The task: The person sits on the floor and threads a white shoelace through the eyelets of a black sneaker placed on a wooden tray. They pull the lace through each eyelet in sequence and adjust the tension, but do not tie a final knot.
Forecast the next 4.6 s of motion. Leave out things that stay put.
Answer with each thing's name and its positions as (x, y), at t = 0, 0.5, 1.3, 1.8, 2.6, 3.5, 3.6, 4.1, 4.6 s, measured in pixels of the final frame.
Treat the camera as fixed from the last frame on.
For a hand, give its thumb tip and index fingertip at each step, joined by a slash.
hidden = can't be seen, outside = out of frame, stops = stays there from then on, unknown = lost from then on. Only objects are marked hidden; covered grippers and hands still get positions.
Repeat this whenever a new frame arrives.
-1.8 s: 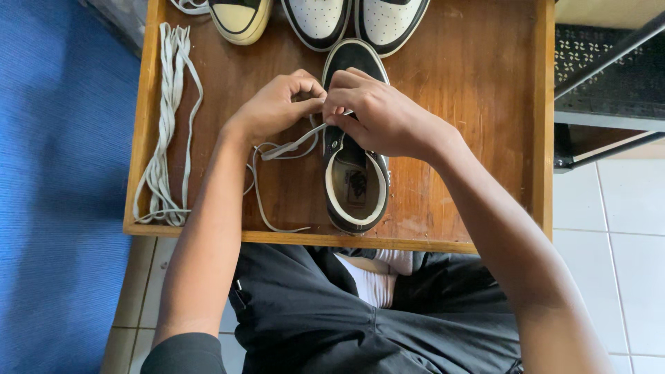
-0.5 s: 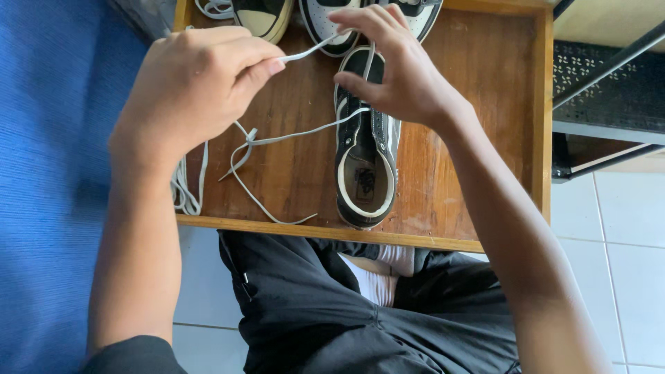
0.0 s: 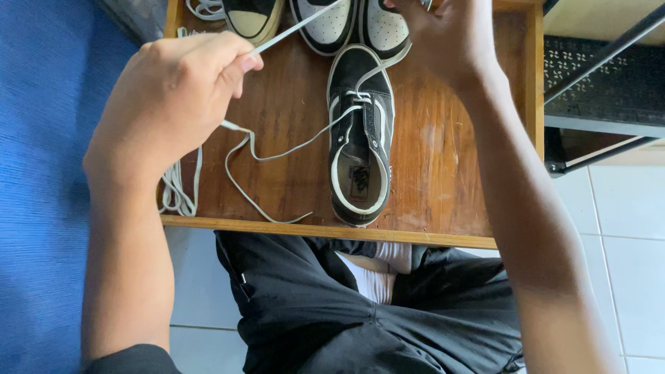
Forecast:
left hand: (251, 58)/(246, 61) (266, 121)/(262, 151) (339, 75)/(348, 70) (340, 91)/(339, 94) (347, 97)/(342, 91) (349, 98)/(338, 103) (347, 100)/(337, 105) (343, 78)/(337, 79) (310, 51)/(322, 56)

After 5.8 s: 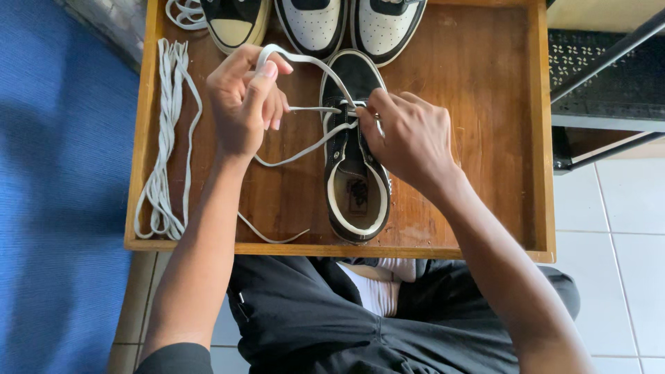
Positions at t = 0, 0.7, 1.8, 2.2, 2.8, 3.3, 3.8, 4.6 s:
white shoelace: (338, 109) (346, 114) (344, 109) (346, 109) (349, 111) stops
left hand: (267, 66)/(280, 80) (310, 105)/(313, 87) (292, 69)/(299, 74) (286, 73)/(286, 80) (299, 74)/(302, 95) (330, 107)/(320, 105) (329, 99)/(326, 101) (336, 109)/(332, 106)
right hand: (361, 109)/(379, 115) (446, 114)/(446, 121) (384, 125)/(388, 126) (411, 119)/(415, 131) (373, 123)/(379, 118) (410, 124)/(411, 116) (388, 123)/(392, 120) (369, 122)/(373, 116)

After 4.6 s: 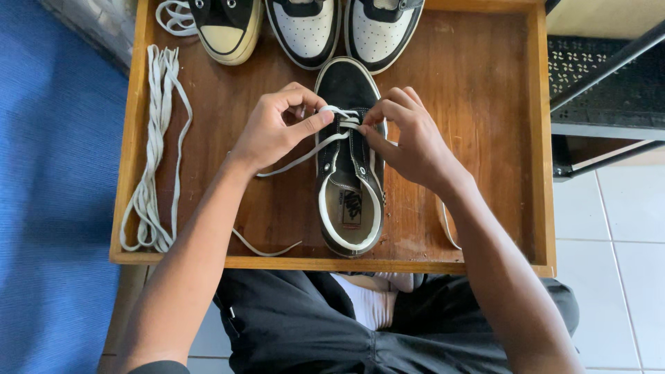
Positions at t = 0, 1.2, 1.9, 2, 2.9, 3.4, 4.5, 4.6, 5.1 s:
white shoelace: (346, 123) (350, 124) (350, 125) (350, 125) (349, 130) (350, 128) (337, 148) (334, 149) (362, 141)
left hand: (330, 120)/(326, 116) (330, 112)/(331, 112) (330, 115)/(345, 105) (330, 117)/(344, 105) (335, 150)/(323, 148) (309, 122)/(315, 115) (329, 116)/(341, 123) (327, 113)/(336, 120) (358, 179)/(362, 151)
right hand: (363, 132)/(368, 126) (415, 144)/(420, 143) (415, 142)/(417, 150) (415, 143)/(418, 153) (429, 160)/(410, 139) (423, 166)/(413, 168) (343, 140)/(345, 124) (344, 125)/(345, 120) (456, 6)/(435, 37)

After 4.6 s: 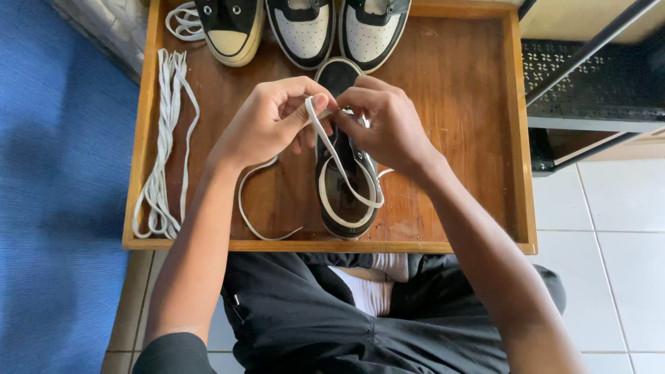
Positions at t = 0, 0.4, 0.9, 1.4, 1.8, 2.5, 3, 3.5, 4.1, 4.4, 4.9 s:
white shoelace: (330, 135) (356, 123) (360, 148) (328, 123) (330, 122) (349, 116) (360, 110) (368, 109) (347, 110) (349, 108) (358, 104)
left hand: (324, 100)/(332, 108) (353, 153)/(356, 131) (299, 43)/(332, 91) (262, 171)/(250, 182) (219, 145)/(225, 163) (371, 130)/(360, 96) (377, 94)/(373, 58) (376, 94)/(379, 72) (361, 84)/(361, 51) (366, 77)/(367, 61) (367, 93)/(379, 77)
right hand: (339, 113)/(340, 109) (435, 1)/(418, 29) (352, 112)/(336, 94) (347, 126)/(359, 121) (352, 126)/(362, 129) (427, 93)/(417, 72) (443, 107)/(433, 119) (395, 76)/(387, 100) (396, 83)/(387, 104) (393, 86)/(385, 108) (390, 88)/(381, 113)

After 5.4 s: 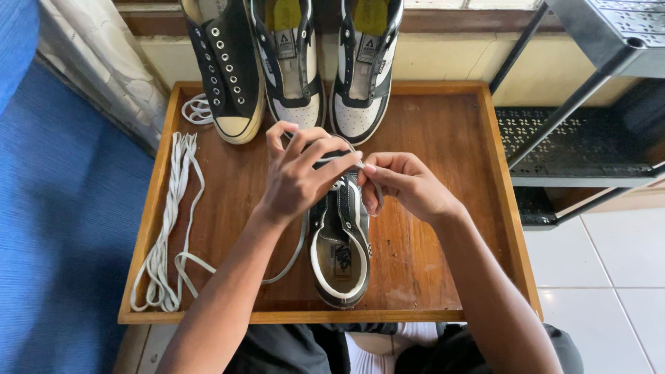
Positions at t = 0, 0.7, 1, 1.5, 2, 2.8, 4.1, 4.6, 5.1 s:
white shoelace: (343, 175) (331, 179) (331, 180) (339, 182) (339, 181) (336, 179) (334, 183) stops
left hand: (351, 166)/(357, 152) (333, 142)/(335, 133) (328, 139)/(327, 130) (335, 201)/(327, 198) (333, 206)/(331, 198) (338, 199)/(338, 186) (311, 189)/(309, 190) (257, 186)/(258, 189) (311, 198)/(304, 187)
right hand: (369, 165)/(363, 185) (364, 175)/(362, 193) (379, 191)/(371, 199) (358, 179)/(356, 179) (355, 185)/(352, 183) (353, 186)/(352, 185) (415, 132)/(416, 131) (414, 134)/(413, 136) (393, 143)/(397, 142)

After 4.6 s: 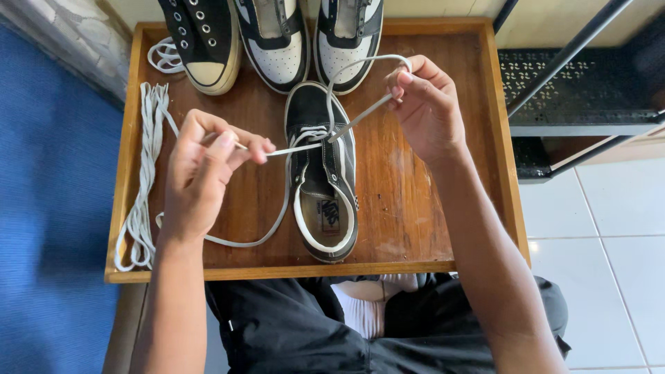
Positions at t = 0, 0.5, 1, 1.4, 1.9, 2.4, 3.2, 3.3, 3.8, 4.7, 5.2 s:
left hand: (226, 137)/(229, 141) (293, 152)/(284, 141) (240, 140)/(231, 138) (293, 154)/(277, 159) (307, 129)/(288, 139) (286, 129)/(269, 145) (299, 133)/(282, 124) (293, 144)/(274, 136) (299, 139)/(280, 139) (317, 131)/(297, 142) (292, 134)/(294, 143)
right hand: (407, 76)/(406, 78) (384, 87)/(388, 86) (382, 91)/(385, 88) (377, 94)/(379, 91) (371, 104)/(376, 98) (370, 106)/(375, 101) (344, 131)/(348, 125) (342, 135)/(344, 129) (339, 131)/(341, 123) (338, 129)/(341, 121) (340, 131)/(343, 127)

